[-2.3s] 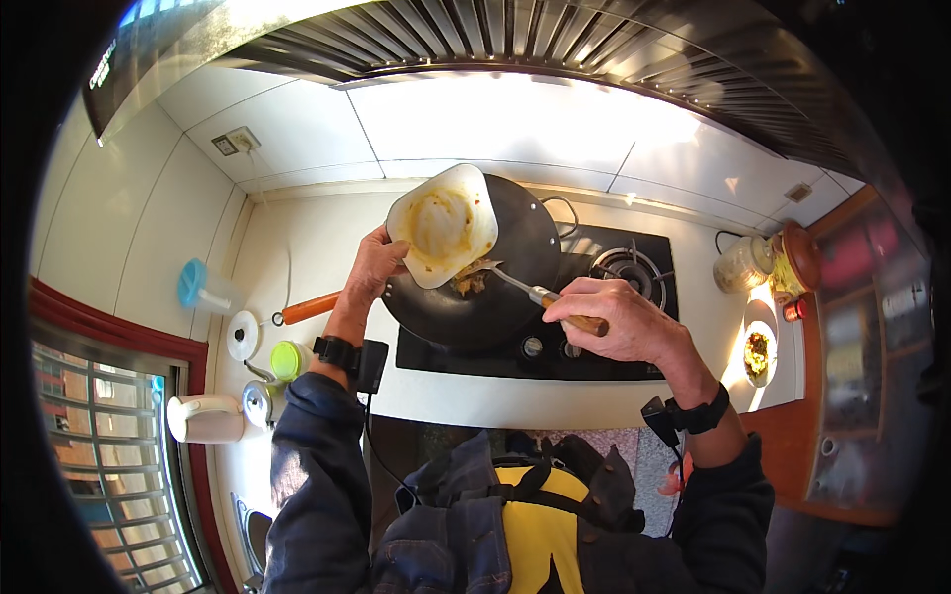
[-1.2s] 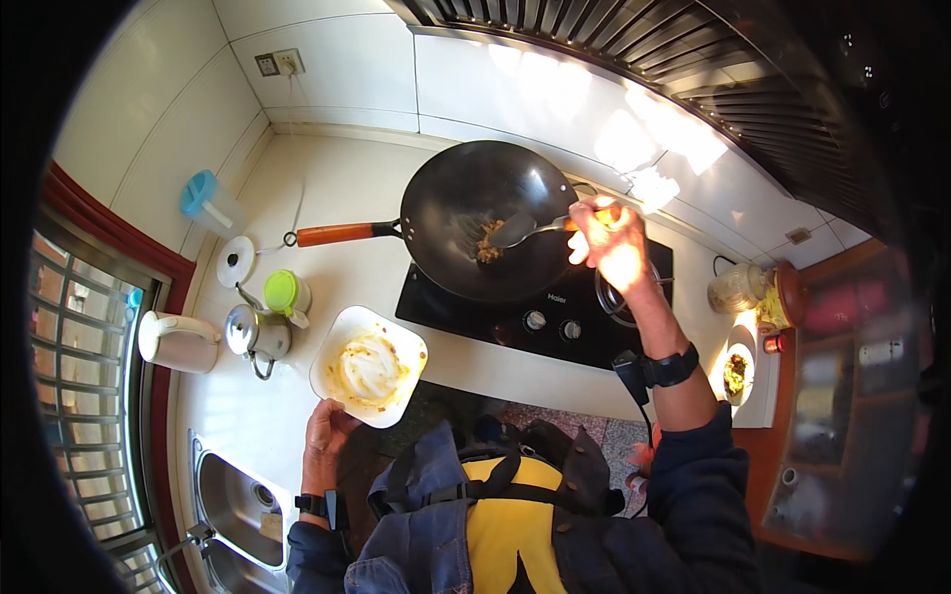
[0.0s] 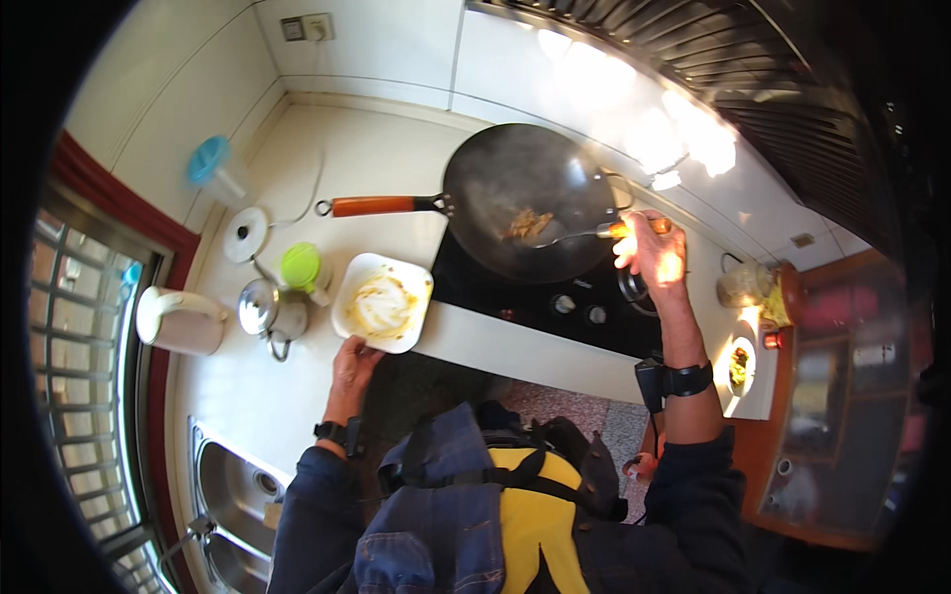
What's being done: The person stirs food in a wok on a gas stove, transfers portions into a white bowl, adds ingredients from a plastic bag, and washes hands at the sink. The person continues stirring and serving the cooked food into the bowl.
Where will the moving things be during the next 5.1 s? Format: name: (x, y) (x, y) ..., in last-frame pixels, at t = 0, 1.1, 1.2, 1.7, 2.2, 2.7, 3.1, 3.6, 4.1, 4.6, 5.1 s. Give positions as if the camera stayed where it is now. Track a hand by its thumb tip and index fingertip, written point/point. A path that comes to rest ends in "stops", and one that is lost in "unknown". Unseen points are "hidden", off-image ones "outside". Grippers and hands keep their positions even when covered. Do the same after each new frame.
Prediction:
metal spatula with wooden handle: (591, 233) (607, 226) (616, 237) (555, 187) (592, 237) (578, 208) (584, 229) (584, 203) (567, 198) (574, 227) (586, 203)
pile of brown food pieces: (528, 226) (522, 212) (519, 214) (506, 192) (512, 205) (524, 202) (533, 220) (523, 188) (515, 200) (528, 213) (512, 188)
left hand: (360, 336)/(364, 328) (362, 401)/(362, 403) (361, 409)/(355, 415) (364, 406)/(354, 408) (367, 405)/(357, 403) stops
right hand: (629, 212)/(624, 224) (636, 212)/(632, 221) (649, 213)/(644, 219) (590, 193)/(585, 188) (622, 210)/(615, 223) (608, 193)/(603, 201) (622, 207)/(614, 222) (618, 212)/(612, 206) (593, 192)/(587, 193) (619, 210)/(610, 221) (622, 206)/(615, 199)

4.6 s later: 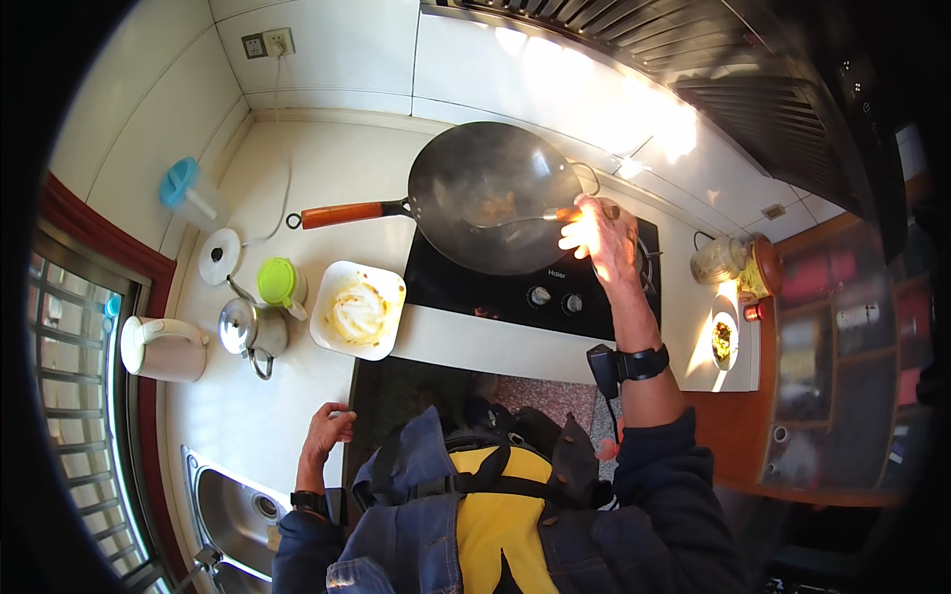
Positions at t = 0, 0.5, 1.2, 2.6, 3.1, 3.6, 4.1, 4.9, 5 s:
metal spatula with wooden handle: (541, 217) (551, 193) (578, 217) (538, 183) (557, 192) (571, 207) (543, 203) (530, 176) (520, 177)
pile of brown food pieces: (495, 208) (477, 184) (494, 219) (485, 191) (492, 213) (491, 208) (479, 193) (468, 198) (468, 198)
left hand: (353, 414)/(347, 409) (353, 415)/(348, 410) (353, 415)/(348, 409) (334, 407)/(332, 404) (335, 406)/(335, 405) (345, 413)/(342, 409) stops
right hand: (584, 197)/(577, 208) (587, 192)/(580, 186) (622, 182)/(616, 195) (552, 197)/(552, 186) (575, 167)/(571, 184) (591, 195)/(587, 205) (580, 188)/(570, 200) (554, 195)/(549, 181) (545, 191)/(540, 175)

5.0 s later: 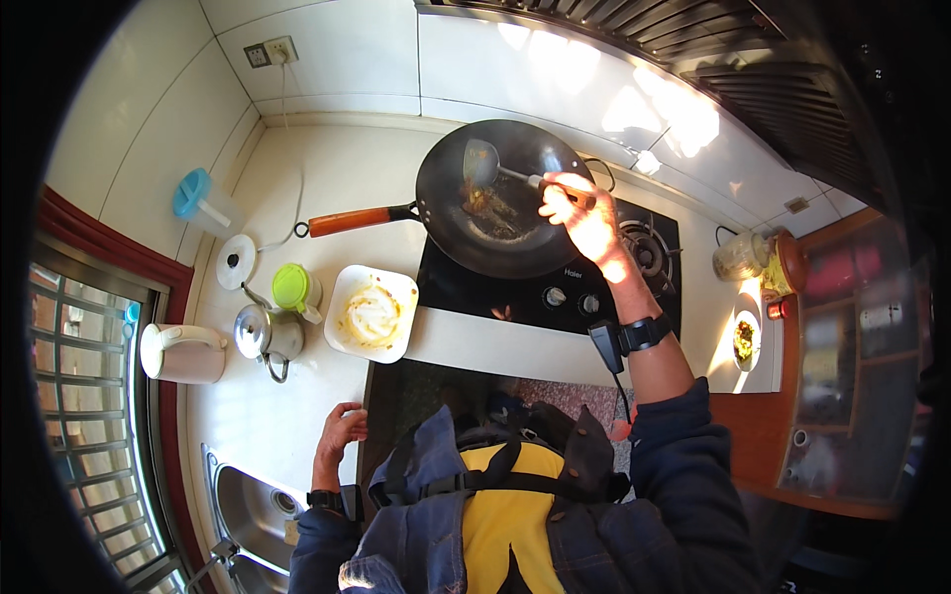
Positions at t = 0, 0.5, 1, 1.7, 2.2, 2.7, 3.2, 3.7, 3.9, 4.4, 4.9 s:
metal spatula with wooden handle: (525, 178) (552, 205) (600, 191) (530, 185) (552, 224) (553, 248) stops
pile of brown food pieces: (478, 199) (489, 211) (500, 205) stops
right hand: (551, 193)/(546, 175) (583, 203)/(577, 199) (628, 183)/(624, 182) (557, 219)/(543, 198) (569, 270)/(559, 249) (568, 299)/(584, 271) (598, 377)/(602, 377) (629, 387)/(637, 384) (629, 389)/(635, 386) (630, 388)/(634, 382) (623, 326)/(617, 298)

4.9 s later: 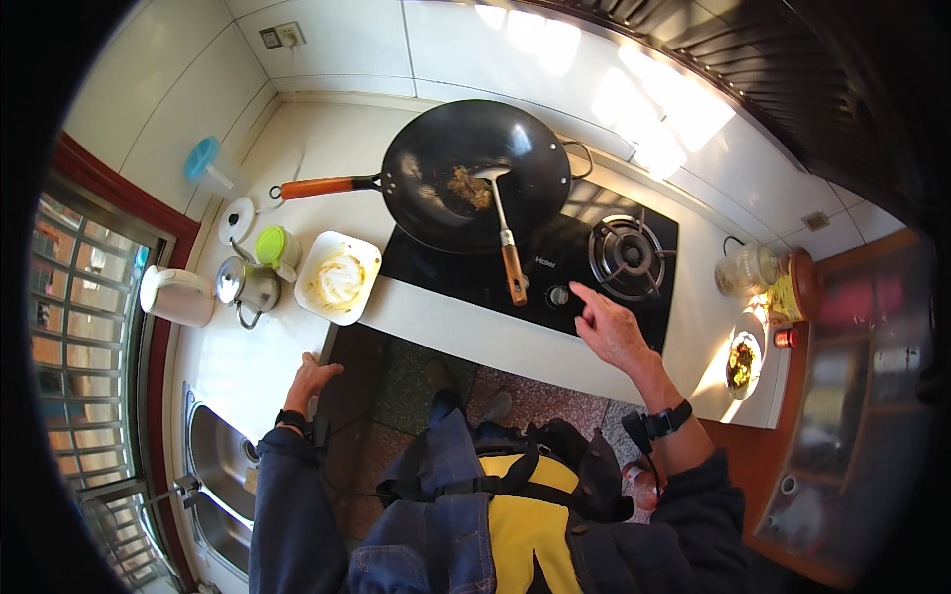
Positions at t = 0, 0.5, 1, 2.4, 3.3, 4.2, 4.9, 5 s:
white square bowl: (339, 278) (339, 278) (339, 278) (343, 283) (338, 274) (342, 269) (344, 249) (350, 243)
metal spatula with wooden handle: (504, 227) (505, 211) (558, 197) (567, 191) (528, 208) (528, 214) (524, 203) (536, 196)
pile of brown food pieces: (470, 187) (470, 187) (470, 187) (470, 187) (450, 183) (454, 184) (450, 172) (457, 161)
left hand: (339, 367)/(313, 362) (343, 378)/(323, 372) (338, 368)/(334, 368) (321, 320)/(322, 303) (304, 311)/(309, 289) (306, 309)/(311, 286) (304, 278)/(313, 254) (308, 271)/(319, 247)
right hand: (584, 323)/(579, 290) (520, 260)/(509, 245) (597, 177)/(595, 184) (610, 169)/(606, 177) (575, 223)/(575, 223) (575, 242)/(576, 234) (596, 219)/(580, 212) (613, 223)/(596, 212)

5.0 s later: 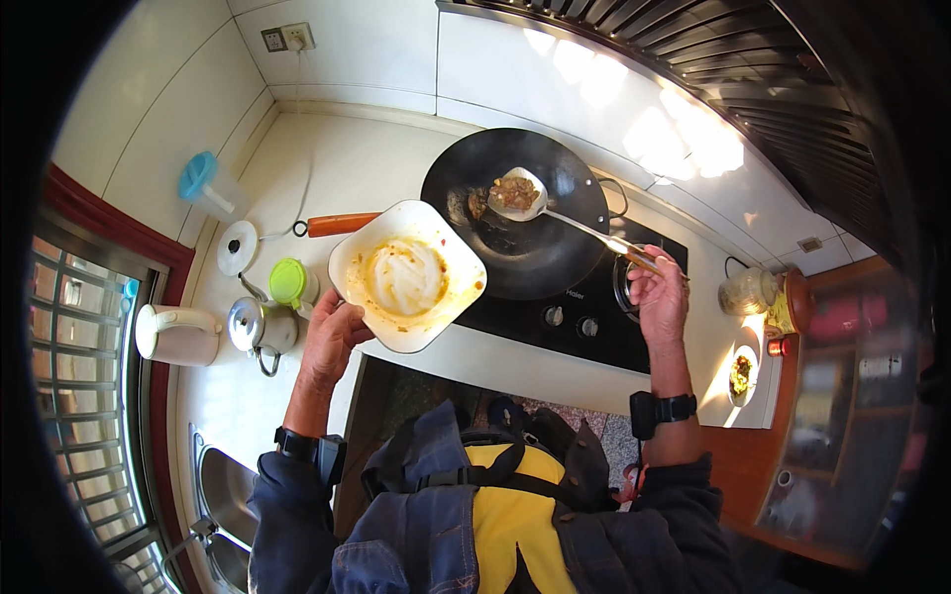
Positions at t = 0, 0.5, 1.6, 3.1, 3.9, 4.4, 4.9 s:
white square bowl: (407, 276) (452, 233) (395, 287) (394, 296) (432, 265) (441, 260) (433, 270)
metal spatula with wooden handle: (588, 230) (568, 235) (595, 209) (531, 209) (557, 233) (546, 280) (531, 292)
pile of brown food pieces: (511, 193) (439, 199) (398, 296) (399, 302) (437, 262) (446, 259) (439, 268)
left hand: (359, 307)/(364, 280) (409, 262)/(415, 246) (350, 333)/(349, 304) (356, 342)/(352, 316) (389, 296)/(396, 273) (397, 292)/(406, 269) (391, 303)/(398, 278)
right hand: (664, 258)/(647, 247) (672, 284)/(655, 267) (652, 204)/(640, 205) (608, 212)/(594, 211) (673, 281)/(657, 270) (654, 379)/(639, 362) (653, 377)/(630, 365)

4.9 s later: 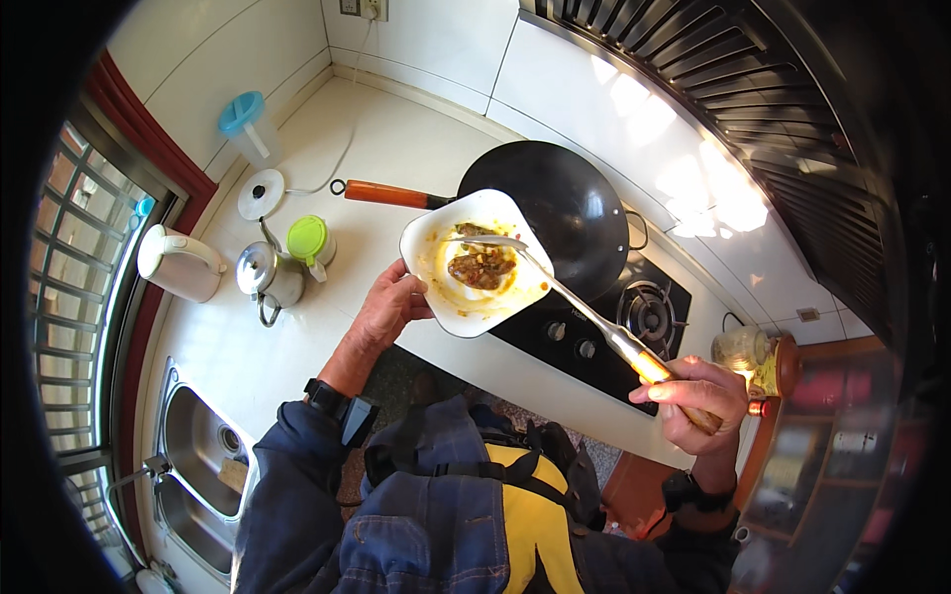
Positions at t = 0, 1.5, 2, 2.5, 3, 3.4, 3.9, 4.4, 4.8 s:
white square bowl: (475, 263) (352, 323) stops
metal spatula with wooden handle: (580, 307) (612, 275) (631, 272) (603, 280) stops
pile of brown food pieces: (481, 263) (355, 319) stops
stainless steel pot with spout: (270, 276) (270, 276) (270, 276) (270, 276) (268, 278) (270, 277) (269, 279) (261, 283) (242, 299)
left hand: (424, 285)/(434, 262) (318, 351)/(322, 340) (243, 333)/(242, 330) (254, 306)/(259, 307) (267, 297)/(277, 309) (262, 298)/(271, 317) (259, 299)/(266, 320) (248, 309)/(259, 329) (224, 330)/(237, 350)
right hand: (671, 405)/(658, 391) (691, 322)/(676, 312) (658, 319)/(656, 305) (618, 333)/(618, 325) (562, 327)/(569, 331) (565, 335)/(564, 331) stops

